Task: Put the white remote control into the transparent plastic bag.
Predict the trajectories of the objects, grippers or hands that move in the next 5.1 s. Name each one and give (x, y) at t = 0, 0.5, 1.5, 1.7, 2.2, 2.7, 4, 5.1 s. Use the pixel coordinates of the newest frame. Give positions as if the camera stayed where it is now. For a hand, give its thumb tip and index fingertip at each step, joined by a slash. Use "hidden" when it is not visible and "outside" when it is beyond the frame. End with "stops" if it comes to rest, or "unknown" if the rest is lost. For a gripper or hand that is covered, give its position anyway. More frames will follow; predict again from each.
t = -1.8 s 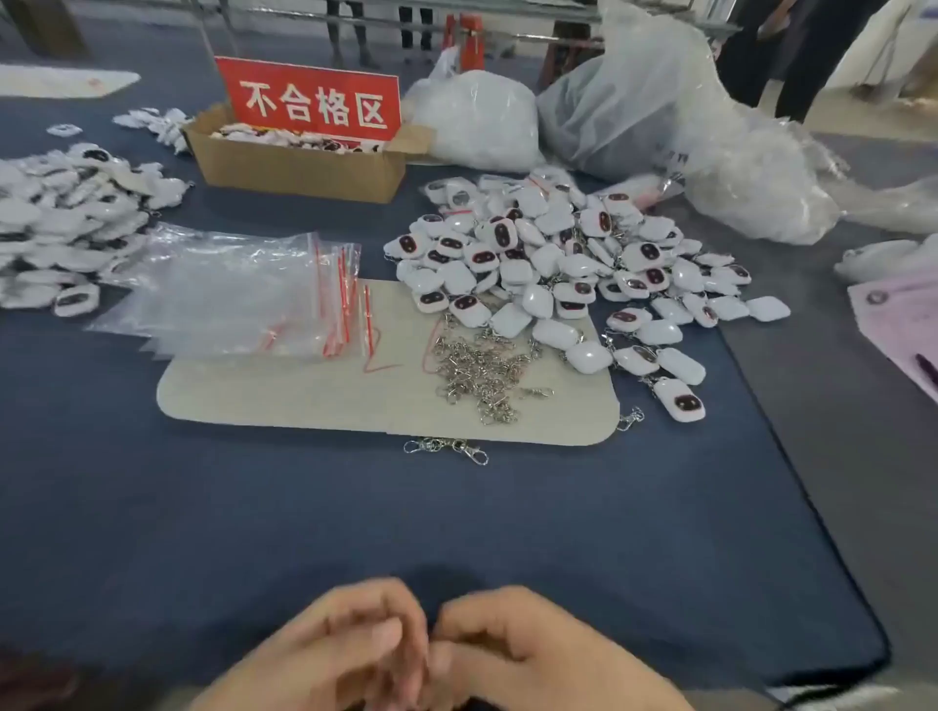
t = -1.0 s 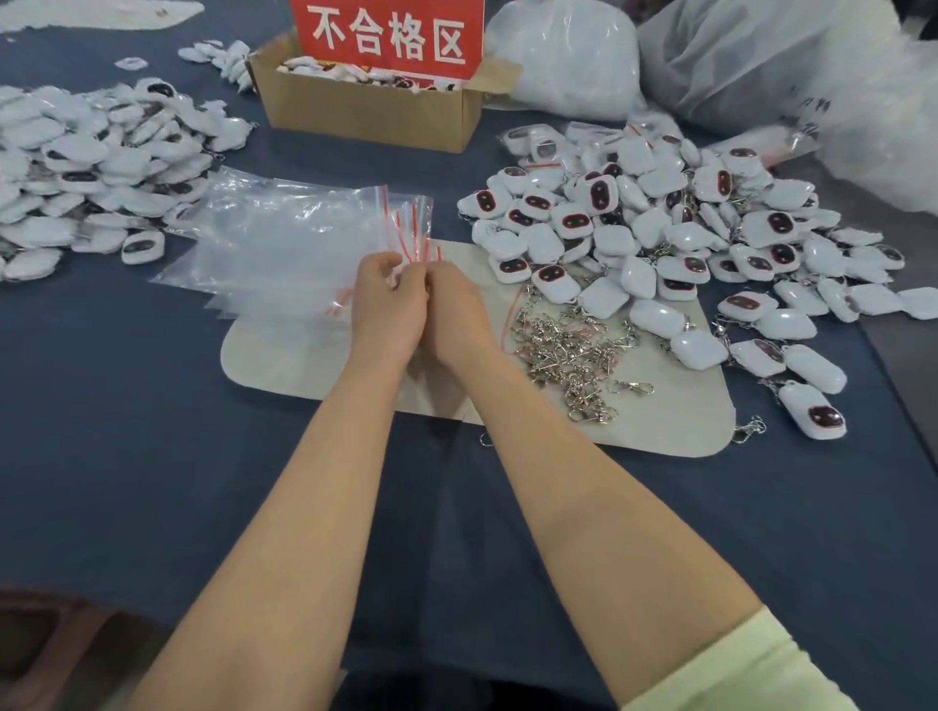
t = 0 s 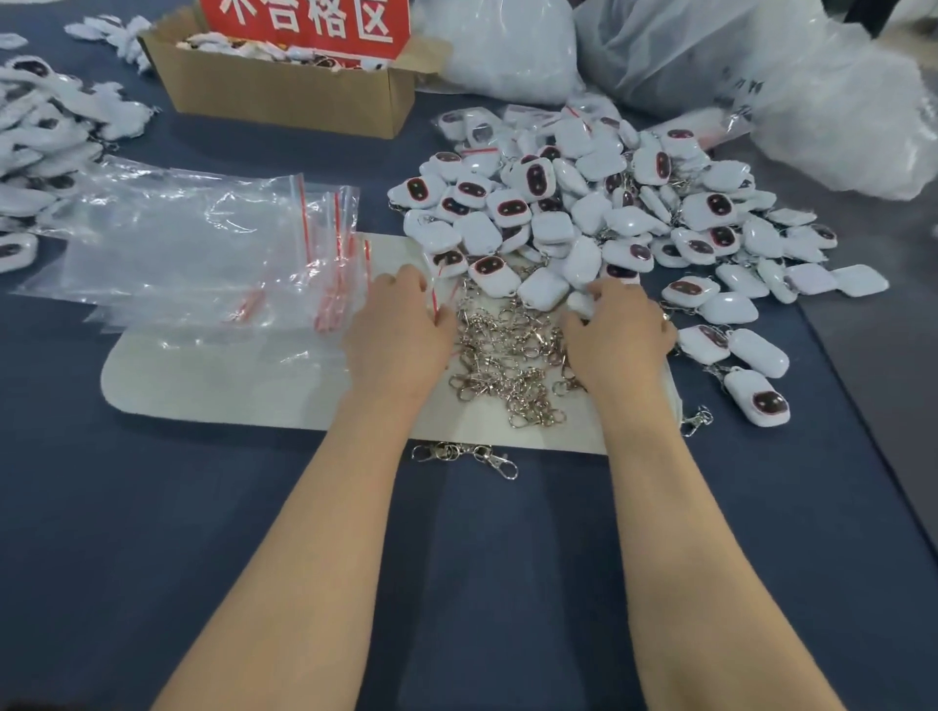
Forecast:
transparent zip bag with red seal: (349, 315) (355, 331) (355, 331) (355, 331) (355, 331) (355, 331) (374, 319) (377, 338)
white keychain remote control: (585, 305) (504, 283) (517, 275) (521, 272) (526, 275) (518, 277) (496, 275) hidden
left hand: (447, 295)/(423, 282) (494, 271)/(503, 259) (487, 265)/(499, 242) (484, 270)/(492, 238) (486, 276)/(504, 247) (482, 272)/(500, 243) (448, 276)/(447, 254) (441, 234)/(445, 219)
right hand: (571, 303)/(591, 287) (505, 278)/(499, 269) (501, 277)/(493, 264) (503, 275)/(499, 264) (506, 275)/(502, 267) (517, 271)/(491, 261) (489, 284)/(514, 261) (497, 248)/(443, 304)

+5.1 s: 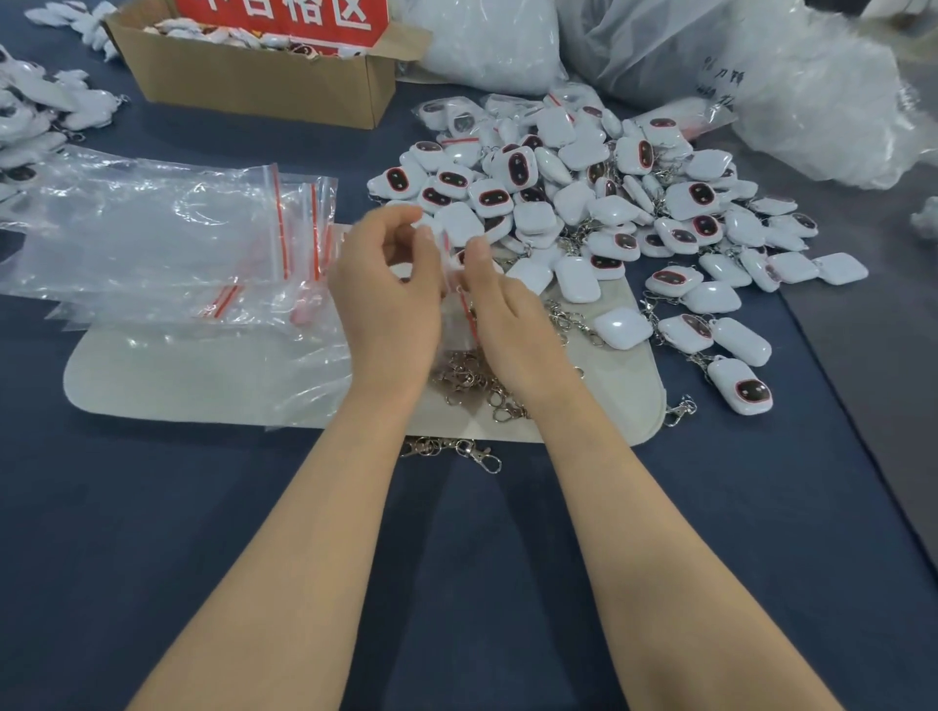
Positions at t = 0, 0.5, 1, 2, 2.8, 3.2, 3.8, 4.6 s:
transparent zip bag with red seal: (352, 330) (370, 306) (357, 305) (369, 304) stops
white keychain remote control: (529, 276) (524, 279) (520, 282) (506, 263) (525, 262) (523, 263) (517, 261) (482, 267)
left hand: (418, 224)/(423, 207) (473, 259)/(450, 261) (454, 292)/(430, 262) (493, 261)/(490, 255) (485, 308)/(465, 276) (484, 305)/(464, 277) (486, 308)/(462, 276) (454, 290)/(453, 271)
right hand: (476, 237)/(423, 296) (516, 220)/(456, 248) (519, 292)/(531, 255) (502, 250)/(499, 252) (507, 262)/(504, 257) (507, 260)/(503, 251) (507, 276)/(499, 242) (475, 264)/(518, 247)

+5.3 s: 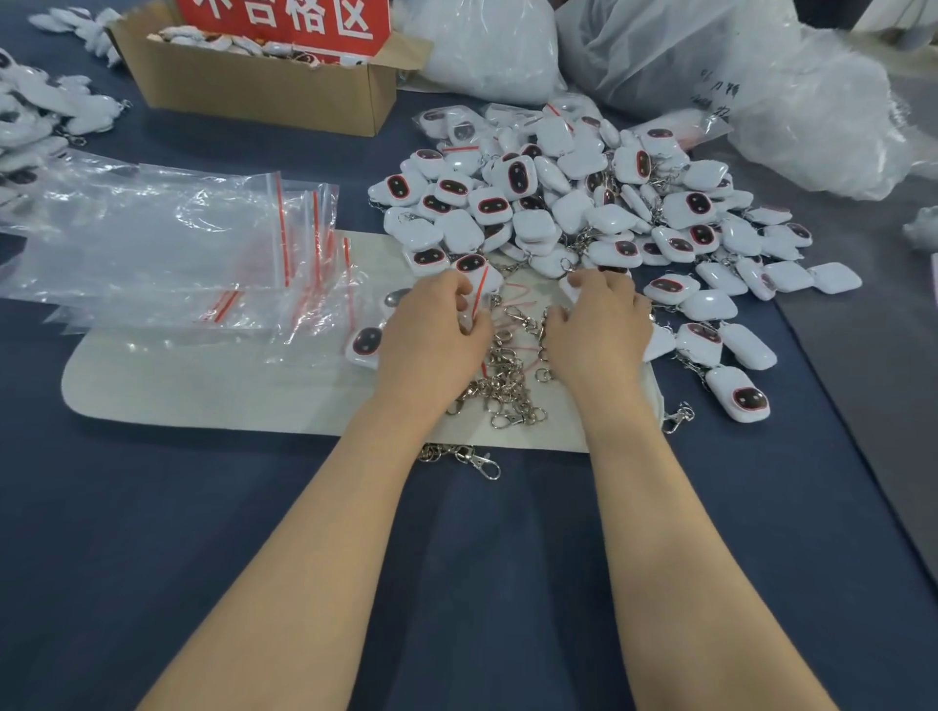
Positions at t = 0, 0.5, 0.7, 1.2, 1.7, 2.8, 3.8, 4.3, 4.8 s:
white keychain remote control: (575, 286) (541, 280) (523, 289) (533, 284) (528, 279) (521, 243) hidden hidden hidden
white keychain remote control: (476, 271) (476, 271) (476, 271) (476, 271) (476, 271) (476, 271) (476, 271) (505, 267) (512, 287)
left hand: (487, 298)/(472, 279) (489, 299)/(475, 285) (489, 296)/(477, 285) (489, 298)/(478, 291) (486, 301)/(474, 292) (479, 316)/(471, 285) (453, 269)/(449, 248) (453, 269)/(450, 253) (462, 276)/(459, 259)
right hand: (565, 305)/(580, 274) (565, 243)/(547, 252) (515, 270)/(505, 267) (512, 278)/(518, 268) (509, 275)/(514, 263) (511, 260)/(514, 228) (502, 288)/(489, 281) (494, 294)/(493, 289) (511, 301)/(504, 276)

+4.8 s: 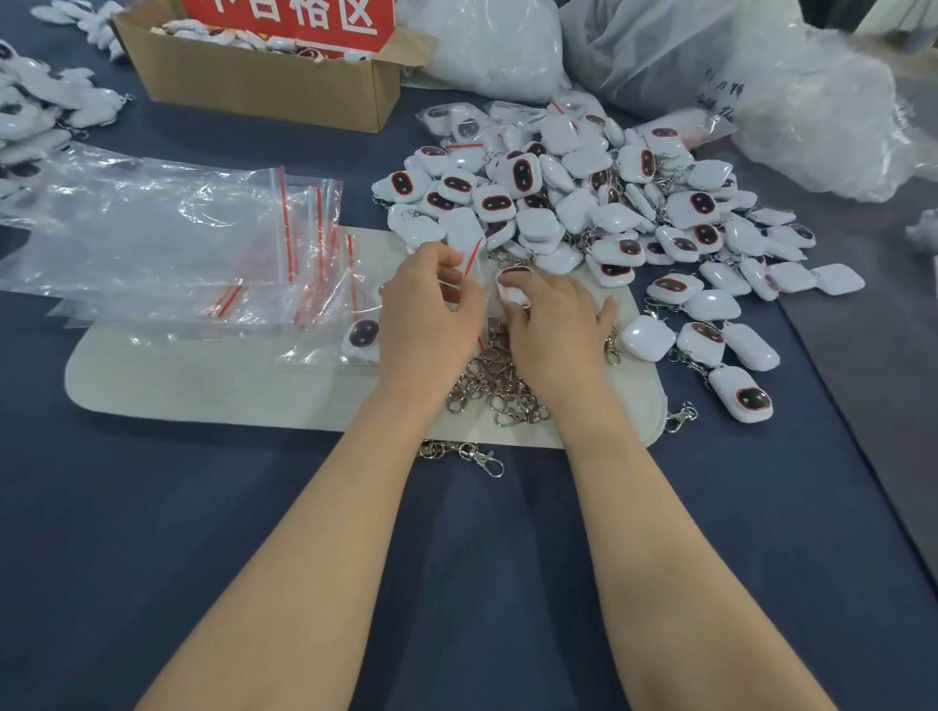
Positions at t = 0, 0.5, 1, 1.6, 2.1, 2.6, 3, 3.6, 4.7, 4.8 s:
white keychain remote control: (516, 284) (538, 248) (529, 266) (528, 261) (506, 240) hidden hidden hidden hidden hidden
left hand: (466, 273)/(463, 256) (474, 274)/(466, 260) (479, 274)/(470, 259) (478, 270)/(469, 258) (475, 285)/(460, 264) (464, 264)/(464, 247) (461, 259)/(463, 242) (491, 291)/(488, 281) stops
right hand: (514, 298)/(507, 273) (530, 263)/(523, 237) (514, 258)/(512, 254) (526, 253)/(506, 241) (501, 256)/(506, 234) (478, 283)/(471, 265) (476, 307)/(451, 277) (572, 275)/(602, 249) (562, 270)/(601, 232) (567, 268)/(608, 240)

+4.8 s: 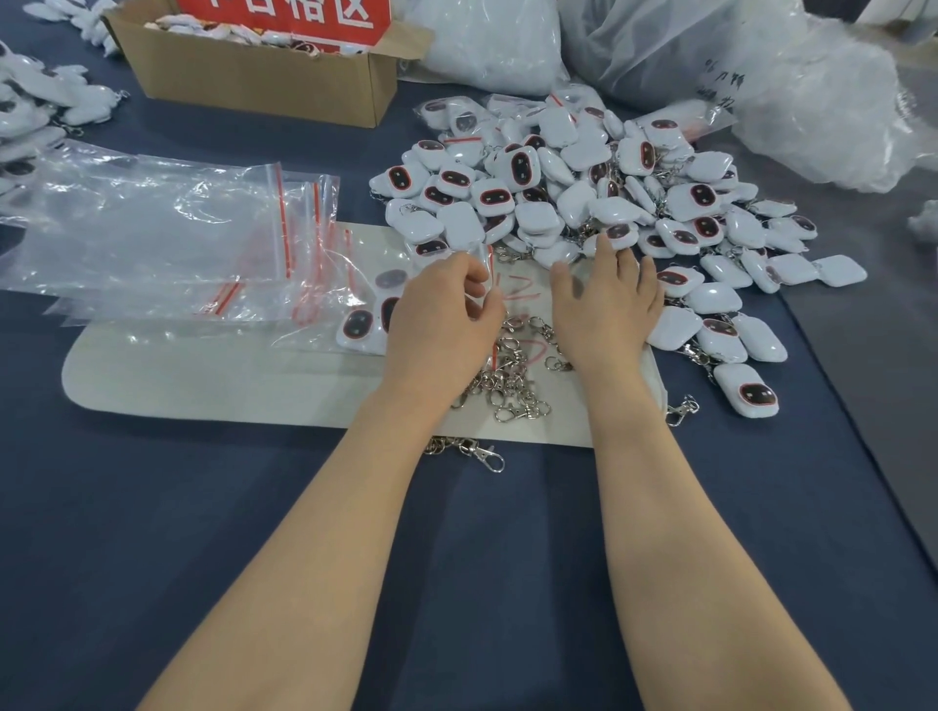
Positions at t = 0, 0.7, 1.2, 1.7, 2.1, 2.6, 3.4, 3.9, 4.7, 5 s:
transparent zip bag with red seal: (384, 303) (393, 300) (397, 306) (409, 308) (410, 308) (397, 313) (387, 312) (421, 308) (387, 309) (384, 310)
white keychain remote control: (613, 237) (627, 268) stops
left hand: (494, 287)/(489, 277) (512, 305)/(497, 270) (467, 280)/(456, 255) (469, 306)/(431, 265) (509, 309)/(466, 264) (540, 291)/(506, 252) (495, 250)/(450, 227) (399, 265)/(386, 200) (510, 314)/(470, 283) (503, 310)/(469, 285)
right hand: (566, 262)/(608, 233) (558, 252)/(579, 236) (549, 255)/(563, 236) (548, 256)/(559, 237) (546, 256)/(557, 235) (550, 251)/(557, 235) (552, 251)/(558, 237) (551, 251)/(556, 240) (537, 250)/(545, 243) (526, 252)/(531, 242)

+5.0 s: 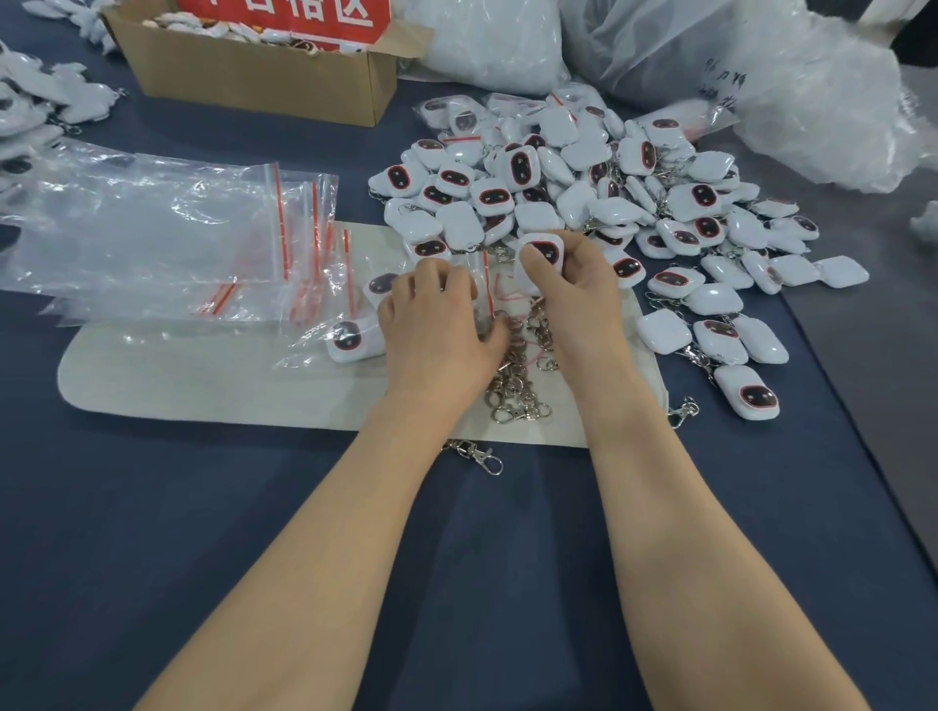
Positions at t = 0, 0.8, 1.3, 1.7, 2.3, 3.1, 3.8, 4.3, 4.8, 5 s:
white keychain remote control: (539, 261) (532, 248) (485, 257) hidden hidden hidden hidden hidden hidden hidden
white keychain remote control: (624, 270) (624, 270) (624, 270) (624, 270) (584, 278) (543, 256) (548, 260) (527, 264) (527, 259) (517, 244)
left hand: (500, 310)/(466, 285) (487, 305)/(468, 323) (467, 262)/(462, 280) (471, 263)/(468, 274) (488, 286)/(474, 301) (487, 285)/(474, 300) (487, 287)/(475, 304) (488, 288)/(476, 304) (488, 289)/(475, 303) (482, 297)/(465, 311)
right hand: (524, 252)/(529, 242) (523, 259)/(527, 225) (473, 260)/(512, 247) (497, 284)/(476, 250) (574, 282)/(602, 274) (535, 254)/(538, 254) (552, 241)/(539, 240) (535, 253)/(511, 249) (519, 269)/(511, 243) (511, 253)/(513, 235)

